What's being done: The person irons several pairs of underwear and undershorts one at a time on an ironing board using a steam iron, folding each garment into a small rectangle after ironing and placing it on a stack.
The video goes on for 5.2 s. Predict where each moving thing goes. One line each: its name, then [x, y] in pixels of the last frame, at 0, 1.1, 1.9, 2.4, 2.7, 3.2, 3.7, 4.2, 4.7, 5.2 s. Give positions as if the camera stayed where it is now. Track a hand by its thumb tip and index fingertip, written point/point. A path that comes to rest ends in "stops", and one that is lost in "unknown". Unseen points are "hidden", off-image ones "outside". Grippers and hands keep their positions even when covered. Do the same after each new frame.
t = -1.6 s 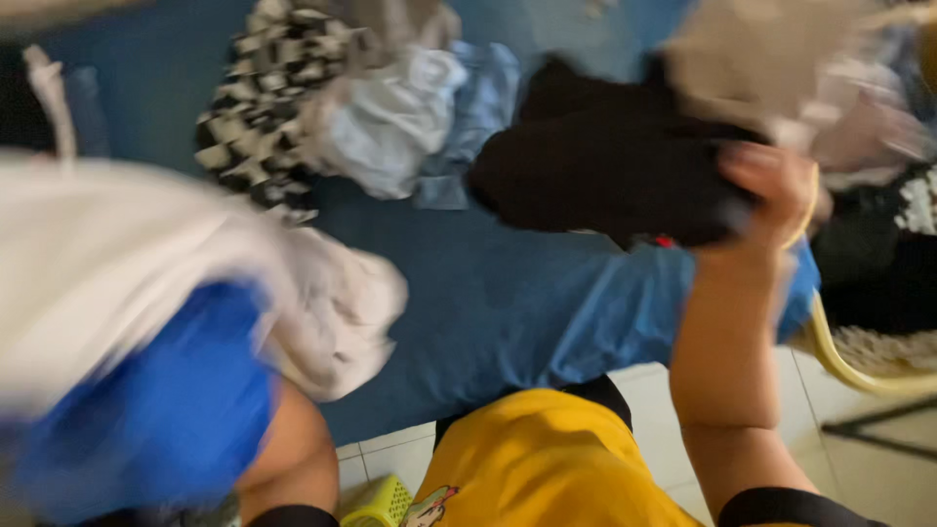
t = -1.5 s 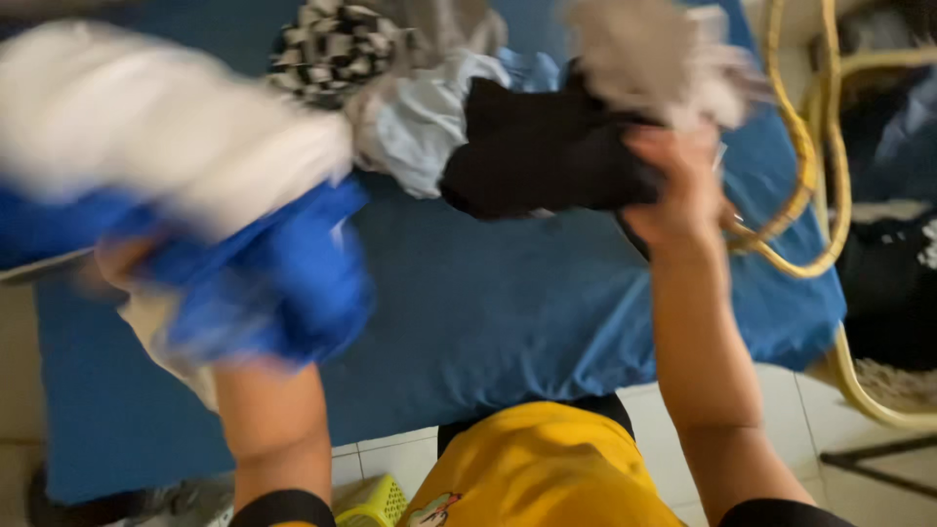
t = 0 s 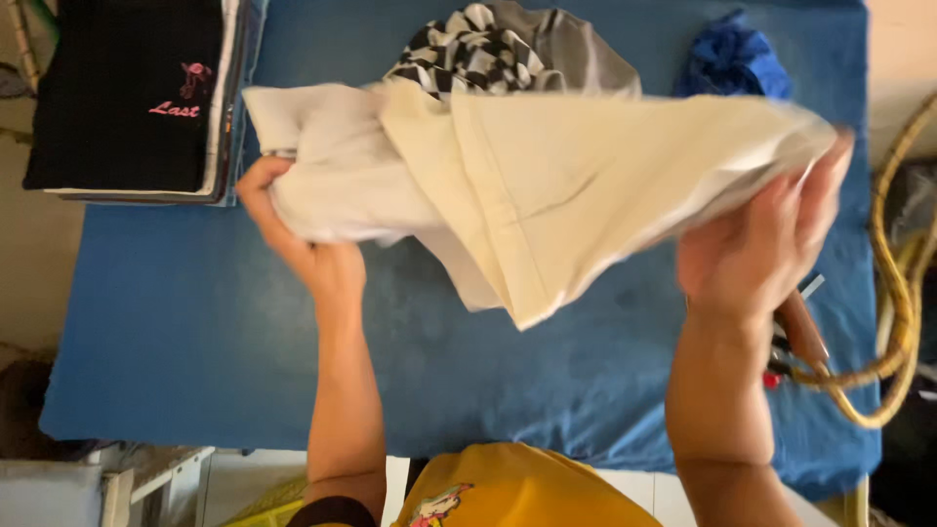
light blue boxer briefs: [727, 275] [727, 275] [727, 275] [587, 90] [474, 237] [267, 381] outside [451, 325] outside outside
dusty pink underwear: hidden [551, 173] [564, 108] [530, 91] stops
cream garment: [527, 183] [611, 82] [767, 17] [723, 69] stops
black garment: hidden [511, 163] [454, 103] stops
black and white checkered garment: [468, 56] [439, 77] [397, 56] stops
left hand: [365, 208]/[337, 178] [518, 187]/[476, 100] [546, 172]/[552, 142] [472, 165]/[482, 155] [495, 313]/[512, 282] [442, 398]/[438, 337] [357, 292]/[325, 294] [515, 395]/[512, 365] [300, 365]/[297, 349] outside
right hand: [717, 231]/[782, 151] [594, 123]/[645, 101] [676, 14]/[669, 23] [644, 151]/[654, 154] [546, 315]/[560, 307] [503, 360]/[504, 335] [654, 312]/[686, 293] [534, 381]/[534, 383] [715, 302]/[702, 308] outside/[880, 386]

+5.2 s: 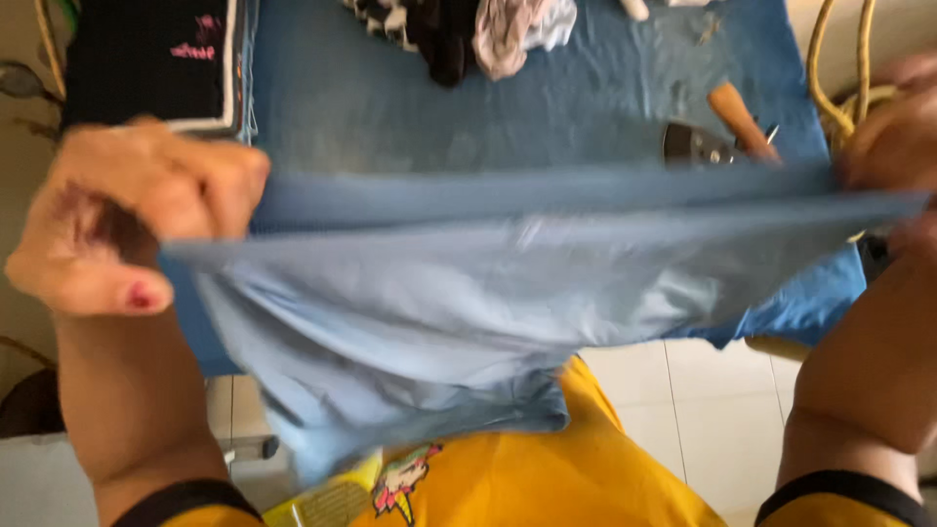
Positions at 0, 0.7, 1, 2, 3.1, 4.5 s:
light blue boxer briefs: [468, 300] [535, 98] [536, 69] [545, 117] [539, 165] [483, 180]
steam iron with wooden handle: [720, 135] [720, 135] [720, 135] [720, 135] [721, 162] [537, 200]
left hand: [217, 288]/[204, 260] [413, 27]/[392, 6] [434, 124]/[428, 106] [420, 32]/[413, 32] [439, 257]/[454, 241] [410, 176]/[400, 176]
right hand: [899, 159]/[848, 167] [690, 64]/[710, 38] [658, 124]/[644, 122] [685, 84]/[699, 52] [727, 133]/[753, 123] [549, 183]/[566, 187]

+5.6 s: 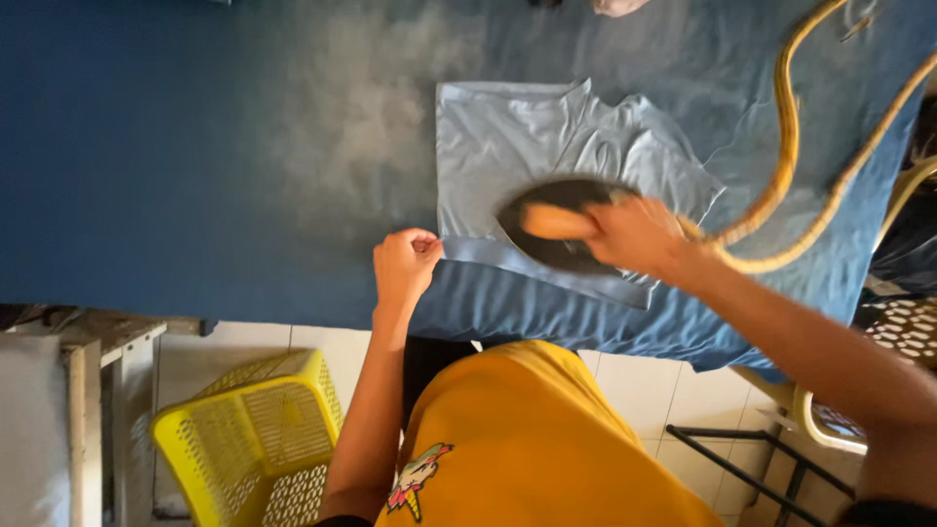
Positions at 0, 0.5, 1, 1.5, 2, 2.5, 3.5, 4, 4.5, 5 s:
light blue boxer briefs: [549, 161] [584, 184] [584, 184] [588, 178] [529, 164] [627, 312] [621, 202] [604, 211] [696, 208] [651, 138]
steam iron with wooden handle: [574, 225] [504, 240] [762, 189] [798, 167] stops
left hand: [437, 246]/[437, 245] [364, 204]/[360, 196] [534, 225]/[515, 178] [618, 277]/[615, 276] [459, 263]/[470, 240] [597, 256]/[582, 228] [609, 278]/[599, 261] [566, 312]/[568, 275] [691, 125]/[674, 116] [605, 242]/[595, 241]
right hand: [580, 214]/[595, 212] [531, 243]/[534, 239] [763, 177]/[777, 191] [684, 146]/[683, 142] [540, 210]/[537, 186] [671, 274]/[694, 235] [638, 308]/[632, 309] [648, 304]/[639, 294] [832, 156]/[839, 125] [742, 231]/[731, 216]

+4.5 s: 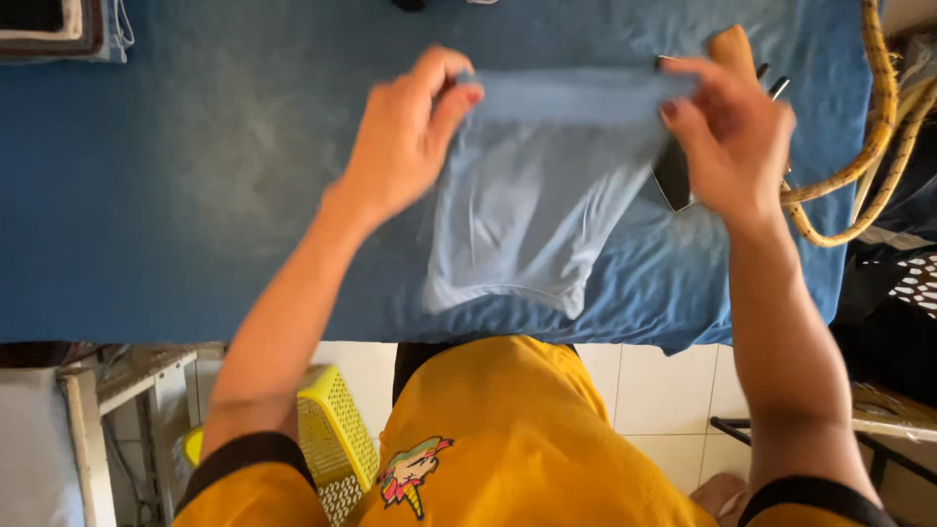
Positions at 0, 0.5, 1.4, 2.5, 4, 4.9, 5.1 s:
light blue boxer briefs: [534, 183] [518, 116] [511, 211] [511, 211] outside outside outside
dusty pink underwear: outside outside outside outside outside [468, 251] [475, 183]
steam iron with wooden handle: [717, 117] [717, 117] [706, 121] [682, 181] [719, 167] stops
left hand: [473, 98]/[464, 93] [474, 230]/[465, 231] [462, 226]/[435, 175] [443, 241]/[410, 227] outside [434, 178]/[416, 151] [364, 142]/[363, 137]
right hand: [674, 104]/[668, 69] [625, 200]/[608, 185] [689, 126]/[762, 89] [668, 186]/[698, 187] outside [489, 209]/[485, 192] [578, 131]/[578, 126]

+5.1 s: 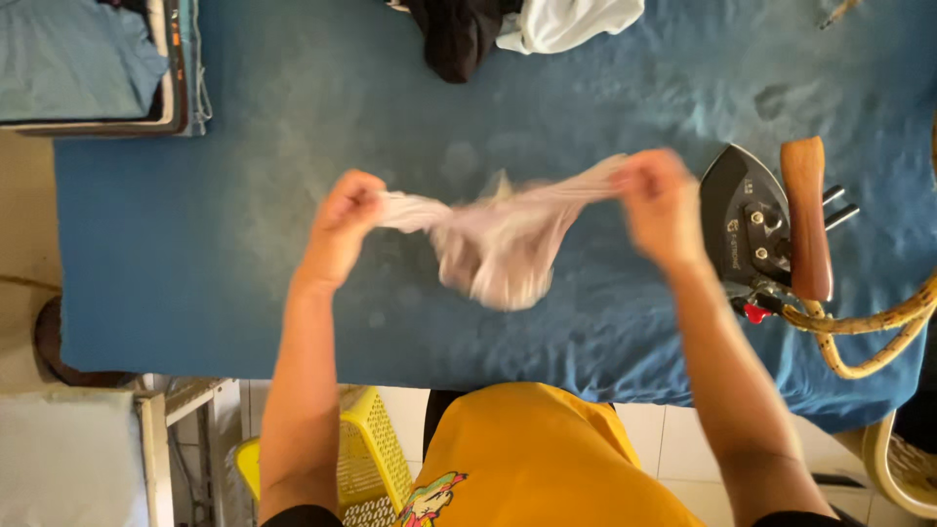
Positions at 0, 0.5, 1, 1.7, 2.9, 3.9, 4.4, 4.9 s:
dusty pink underwear: [501, 242] [493, 261] [465, 413] [332, 517] [559, 226] [488, 233] [451, 226] [497, 209]
steam iron with wooden handle: [764, 227] [764, 227] [764, 227] [764, 227] [764, 227] [563, 208] [537, 254] [768, 211]
left hand: [394, 207]/[393, 202] [438, 295]/[408, 281] [281, 331]/[276, 331] [423, 421]/[426, 406] [397, 171]/[404, 150] [459, 276]/[439, 239] [343, 295]/[336, 287] [429, 263]/[428, 262]
right hand: [607, 192]/[606, 189] [607, 289]/[604, 269] [785, 412]/[774, 304] [527, 374]/[503, 300] [800, 187]/[802, 166] [574, 210]/[591, 200] [539, 283]/[555, 278] [617, 259]/[618, 235]

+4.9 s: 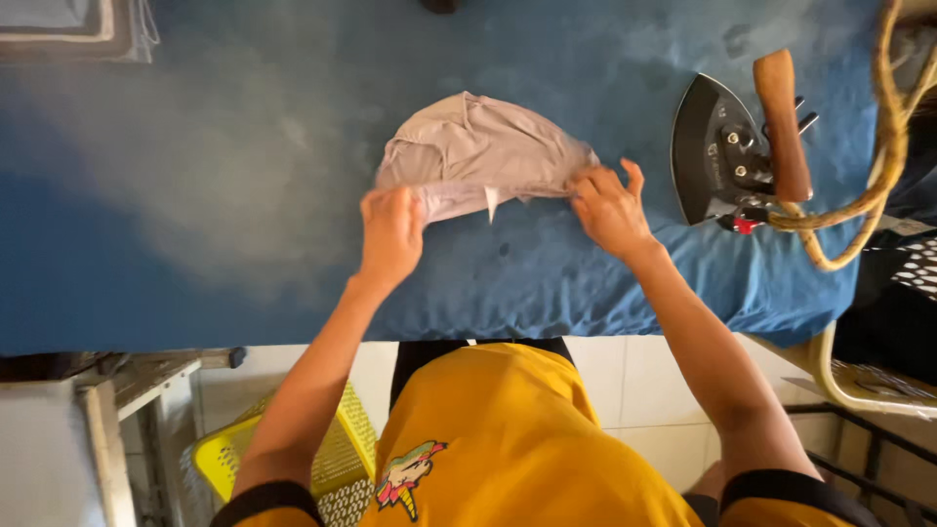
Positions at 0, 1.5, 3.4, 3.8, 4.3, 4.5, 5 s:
dusty pink underwear: [480, 154] [534, 133] [470, 177] outside outside outside outside
left hand: [418, 208]/[415, 208] [521, 173]/[506, 135] [455, 197]/[454, 206] [77, 53]/[43, 27] outside outside outside
right hand: [601, 199]/[601, 175] [548, 176]/[549, 122] [570, 231]/[507, 234] [270, 33]/outside outside outside outside

